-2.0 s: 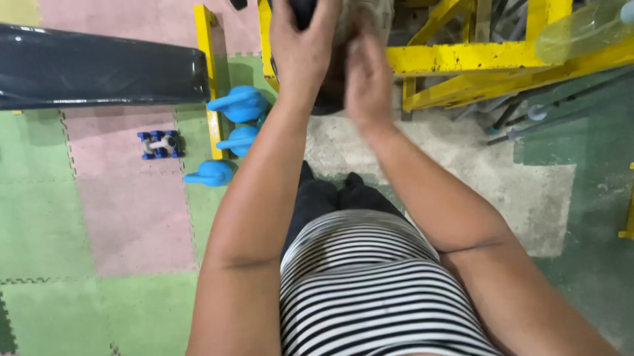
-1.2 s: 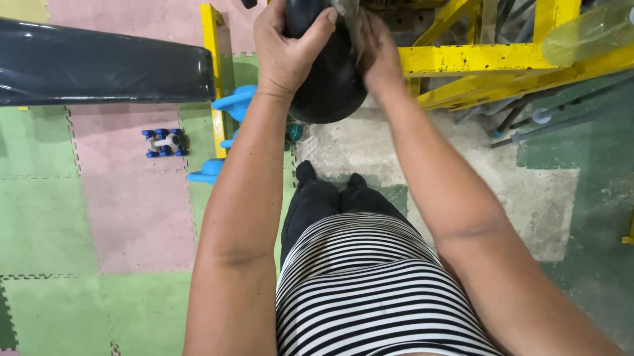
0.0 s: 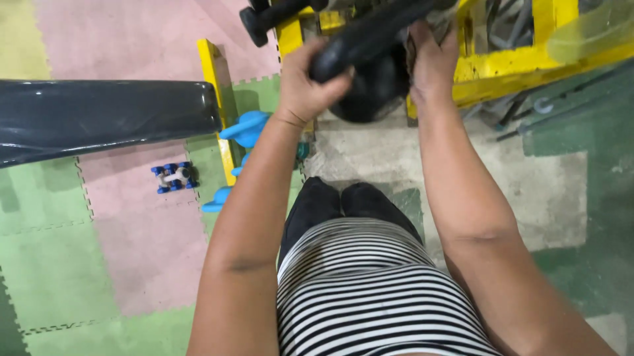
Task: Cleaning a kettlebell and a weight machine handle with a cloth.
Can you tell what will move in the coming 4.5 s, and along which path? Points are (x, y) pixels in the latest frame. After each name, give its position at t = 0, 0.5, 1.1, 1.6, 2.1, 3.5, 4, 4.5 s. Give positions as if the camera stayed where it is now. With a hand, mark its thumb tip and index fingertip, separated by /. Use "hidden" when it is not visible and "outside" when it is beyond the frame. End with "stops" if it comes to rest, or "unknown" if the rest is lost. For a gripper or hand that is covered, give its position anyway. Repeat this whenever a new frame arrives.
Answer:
black kettlebell: (369, 64) (363, 55) (370, 59) (371, 55) (356, 61) (343, 63) (337, 65) (343, 58)
beige cleaning cloth: (421, 35) (352, 19) (402, 84) (428, 36) hidden (360, 29) (369, 49) (379, 85)
left hand: (355, 75)/(339, 57) (345, 72)/(327, 53) (338, 60)/(311, 50) (410, 83)/(391, 70) (471, 33)/(416, 21) (346, 87)/(314, 68) (333, 90)/(308, 82) (331, 83)/(306, 72)
right hand: (419, 21)/(430, 4) (348, 75)/(345, 40) (410, 114)/(407, 90) (452, 1)/(413, 4) (384, 76)/(382, 49) (370, 18)/outside (372, 63)/(378, 30) (380, 92)/(386, 78)

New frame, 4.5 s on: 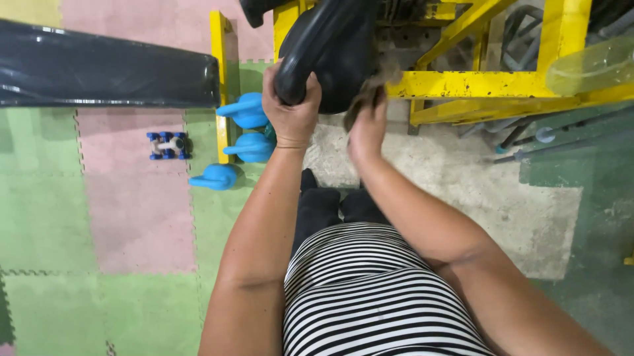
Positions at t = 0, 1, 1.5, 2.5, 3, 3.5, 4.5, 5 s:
black kettlebell: (329, 54) (323, 66) (320, 73) (313, 86) (328, 68) (313, 71) (319, 80) (321, 69)
beige cleaning cloth: (371, 87) (341, 78) (317, 31) (308, 59) (394, 57) (379, 56) (338, 34) (376, 59)
left hand: (313, 77)/(289, 62) (285, 85)/(274, 61) (286, 85)/(274, 56) (292, 81)/(272, 59) (367, 115)/(338, 108) (374, 50)/(335, 48) (331, 87)/(309, 45) (320, 69)/(326, 24)
right hand: (369, 95)/(380, 82) (312, 121)/(308, 93) (298, 73)/(298, 53) (310, 65)/(314, 29) (420, 23)/(383, 14) (392, 71)/(380, 56) (343, 29)/(330, 23) (383, 64)/(372, 55)

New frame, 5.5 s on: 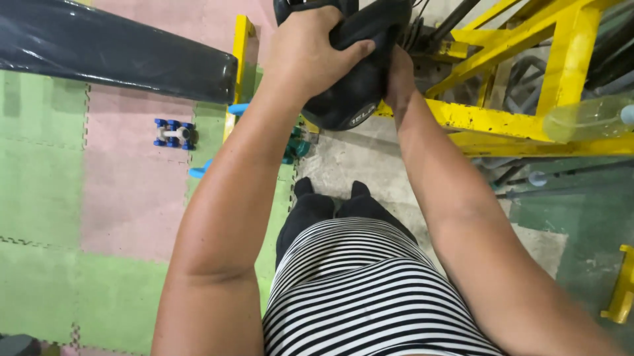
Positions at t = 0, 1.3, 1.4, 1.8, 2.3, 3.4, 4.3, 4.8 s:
black kettlebell: (349, 74) (331, 84) (331, 84) (335, 87) (326, 87) (336, 85) (337, 86) (343, 74)
beige cleaning cloth: hidden (351, 24) (374, 32) (414, 43) (354, 34) (288, 63) (410, 104) (404, 119)
left hand: (367, 47)/(339, 32) (351, 64)/(331, 43) (356, 69)/(336, 44) (362, 36)/(347, 6) (337, 33)/outside (264, 73)/(268, 56) (422, 137)/(429, 114) (374, 104)/(356, 93)
right hand: (391, 37)/(370, 36) (370, 32)/(373, 26) (390, 28)/(393, 18) (432, 25)/(417, 17) (365, 16)/(367, 21) (391, 7)/(371, 9) (377, 50)/(379, 19) (380, 32)/(377, 28)

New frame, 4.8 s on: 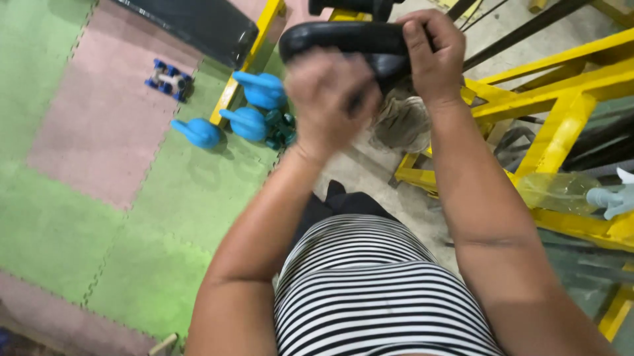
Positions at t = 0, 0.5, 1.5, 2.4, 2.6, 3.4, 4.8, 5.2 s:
black kettlebell: (357, 59) (347, 74) (161, 284) (7, 337) outside outside outside outside
left hand: (377, 95)/(364, 73) (356, 51)/(352, 22) (133, 314)/(126, 300) outside outside outside outside outside
right hand: (406, 29)/(404, 27) (372, 58)/(374, 22) (150, 286)/(131, 280) outside outside outside outside outside

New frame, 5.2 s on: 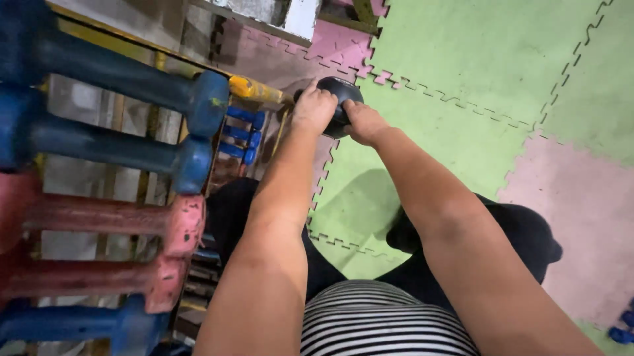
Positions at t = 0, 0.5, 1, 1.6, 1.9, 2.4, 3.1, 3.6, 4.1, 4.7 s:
black kettlebell: (334, 105) (325, 100) (321, 100) (321, 100) (321, 100) (321, 100) hidden hidden hidden hidden
left hand: (328, 100)/(328, 101) (319, 92)/(318, 81) (372, 162)/(370, 117) outside outside outside outside outside outside outside
right hand: (347, 130)/(348, 109) (340, 112)/(335, 88) (400, 177)/(387, 120) outside outside outside outside outside outside outside

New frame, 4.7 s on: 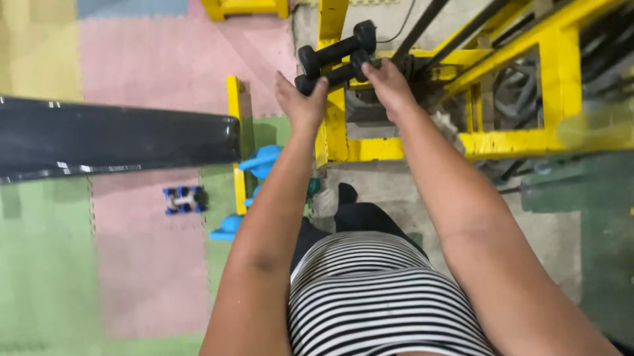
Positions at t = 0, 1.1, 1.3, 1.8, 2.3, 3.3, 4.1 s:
beige cleaning cloth: (446, 131) (446, 131) (446, 131) (446, 131) (435, 136) (363, 135) (385, 132)
small black dumbbell: (335, 75) (334, 96) (339, 110) (361, 134) (368, 139) (346, 122) (359, 134)
left hand: (325, 81)/(277, 72) (312, 89)/(299, 94) (315, 105)/(305, 106) (339, 120)/(326, 107) (349, 123)/(335, 99) (331, 98)/(347, 106) (334, 99)/(345, 105)
right hand: (365, 65)/(383, 57) (353, 59)/(354, 70) (357, 75)/(357, 82) (377, 133)/(391, 125) (414, 139)/(430, 119) (378, 162)/(366, 146) (392, 131)/(386, 119)

